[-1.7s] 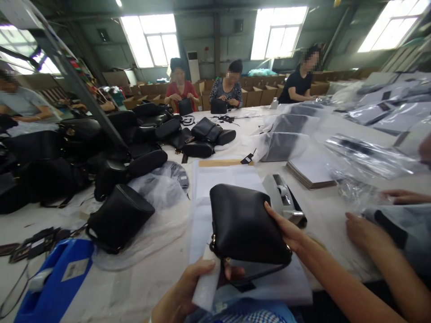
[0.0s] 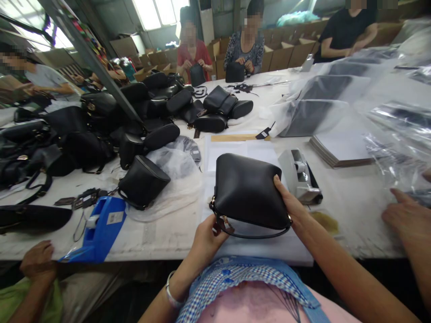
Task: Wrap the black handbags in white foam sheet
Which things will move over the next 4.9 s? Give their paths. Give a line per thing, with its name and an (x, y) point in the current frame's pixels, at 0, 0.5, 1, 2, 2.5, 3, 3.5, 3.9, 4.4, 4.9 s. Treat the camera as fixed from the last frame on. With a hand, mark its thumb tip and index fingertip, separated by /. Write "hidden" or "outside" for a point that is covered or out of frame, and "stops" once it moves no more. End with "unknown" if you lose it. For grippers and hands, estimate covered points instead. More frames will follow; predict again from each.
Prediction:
black handbag with strap and tag: (249, 191) (251, 192) (244, 193) (261, 188) (248, 205) (245, 209) (248, 215) (247, 203) (242, 192) (246, 202)
white foam sheet: (248, 197) (248, 197) (248, 197) (248, 197) (248, 197) (248, 197) (248, 197) (246, 188) (244, 190) (246, 197)
left hand: (231, 229)/(228, 223) (230, 229)/(231, 229) (230, 239)/(229, 232) (206, 225)/(204, 201) (226, 232)/(217, 209) (192, 220)/(201, 203) (211, 176)/(224, 164) (223, 151)/(223, 152) (215, 154)/(215, 154) (211, 158)/(211, 158)
right hand: (272, 179)/(260, 183) (276, 181)/(263, 184) (270, 182)/(256, 185) (287, 175)/(277, 178) (265, 186)/(250, 192) (264, 183)/(252, 190) (267, 187)/(259, 189) (267, 175)/(260, 177) (262, 171)/(270, 161) (265, 183)/(269, 170)

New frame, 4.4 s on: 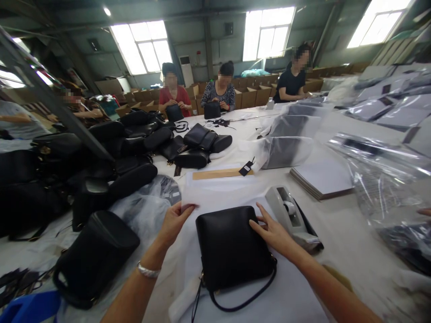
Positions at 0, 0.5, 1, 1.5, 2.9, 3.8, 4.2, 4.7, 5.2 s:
black handbag with strap and tag: (234, 247) (239, 263) (242, 275) (242, 275) (242, 275) (241, 284) (238, 272) stops
white foam sheet: (236, 256) (240, 271) (241, 276) (247, 276) (243, 293) (243, 298) (237, 272) (236, 273) (236, 267)
left hand: (195, 207)/(196, 204) (190, 215)/(191, 211) (190, 261)/(194, 247) (205, 321)/(214, 282) (237, 316)/(242, 286) (237, 322)/(235, 276) outside/(245, 285) (222, 299)/(235, 283) (214, 295)/(225, 288)
right hand: (252, 221)/(258, 203) (259, 240)/(260, 217) (252, 242)/(237, 230) (259, 279)/(243, 278) outside outside (256, 280)/(256, 280) (253, 302)/(247, 296) (255, 264)/(251, 263)

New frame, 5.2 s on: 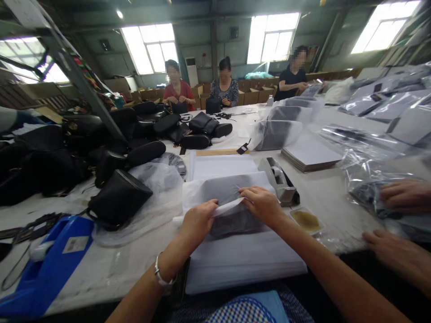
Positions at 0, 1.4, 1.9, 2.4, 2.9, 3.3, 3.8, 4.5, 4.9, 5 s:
strip of clear tape: hidden hidden hidden hidden hidden hidden (288, 201) (270, 197) (238, 199) (235, 198)
left hand: (211, 215)/(220, 212) (213, 194)/(214, 196) (200, 199)/(204, 190) (231, 214)/(232, 200) stops
right hand: (243, 199)/(240, 198) (226, 218)/(223, 197) (226, 217)/(224, 195) (232, 214)/(227, 194) (289, 182)/(289, 183) (290, 179)/(288, 180) (292, 199)/(292, 204) (282, 198)/(269, 195) (241, 204)/(240, 202) (239, 201)/(240, 200)

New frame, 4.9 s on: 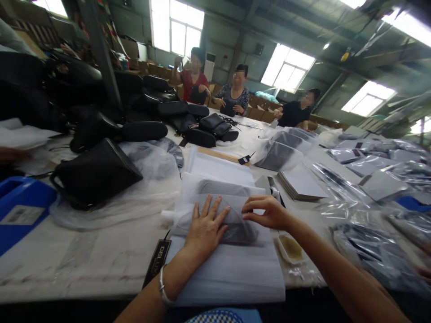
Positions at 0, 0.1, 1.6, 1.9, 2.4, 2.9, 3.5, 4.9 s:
strip of clear tape: (242, 213) (240, 210) hidden hidden (326, 322) (299, 274) stops
right hand: (245, 219)/(243, 216) (244, 215)/(243, 214) (374, 228)/(370, 215) (376, 204)/(377, 200) (325, 295)/(309, 293) (302, 278)/(302, 287) (320, 259)/(314, 254) (291, 222)/(286, 227)

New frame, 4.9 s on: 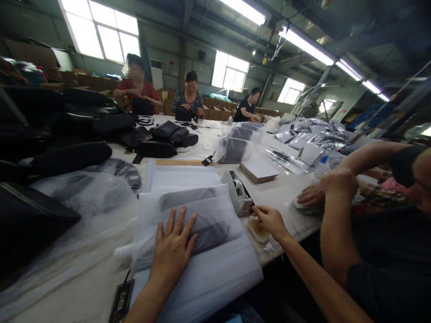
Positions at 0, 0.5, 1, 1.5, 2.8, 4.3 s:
strip of clear tape: hidden (258, 208) (227, 216) (202, 203) (206, 202) (206, 202)
strip of clear tape: hidden hidden hidden hidden (247, 205) (229, 218)
right hand: (253, 207)/(251, 212) (267, 213)/(259, 209) (236, 218)/(229, 219) (207, 205)/(210, 200) (253, 203)/(250, 204) (241, 221)/(229, 221)

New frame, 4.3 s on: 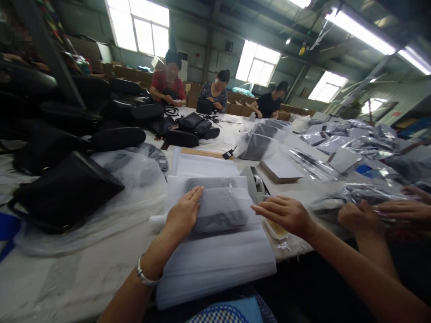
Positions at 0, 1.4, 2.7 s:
strip of clear tape: (253, 207) (200, 202) (194, 191)
left hand: (197, 202)/(202, 187) (199, 199)/(200, 201) (195, 194)/(196, 195)
right hand: (264, 212)/(252, 210) (208, 205)/(203, 207) (203, 188)/(209, 187)

